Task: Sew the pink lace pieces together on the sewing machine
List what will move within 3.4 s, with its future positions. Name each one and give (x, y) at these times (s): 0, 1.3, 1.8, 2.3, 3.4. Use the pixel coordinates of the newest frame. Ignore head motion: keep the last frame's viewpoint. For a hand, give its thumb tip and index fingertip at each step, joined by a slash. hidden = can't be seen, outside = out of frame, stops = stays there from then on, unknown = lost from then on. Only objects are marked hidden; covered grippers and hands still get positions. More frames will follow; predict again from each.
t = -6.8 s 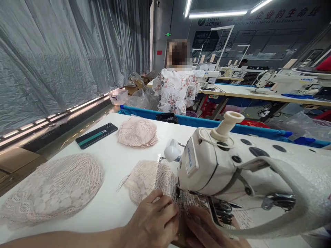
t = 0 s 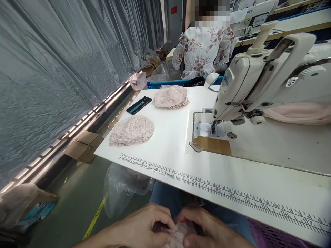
left hand: (166, 241)/(175, 241) (179, 238)/(179, 239) (182, 241)/(177, 239) (180, 240)/(174, 237) (178, 239)/(160, 225)
right hand: (185, 242)/(178, 226) (183, 236)/(198, 244) unknown

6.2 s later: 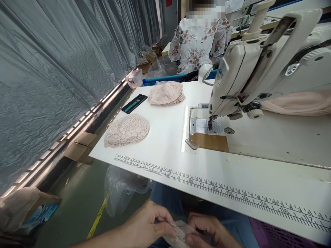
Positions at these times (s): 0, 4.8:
pink lace piece with sheer lining: (181, 234) (186, 240)
left hand: (177, 231)/(174, 234) (181, 232)/(186, 241)

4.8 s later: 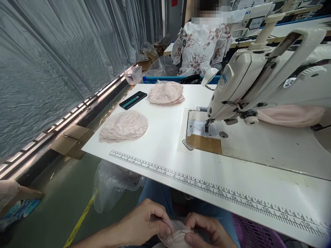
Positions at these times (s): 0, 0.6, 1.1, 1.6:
left hand: (172, 227)/(177, 236) (167, 228)/(173, 236) outside/(174, 244) (173, 243)/(174, 243)

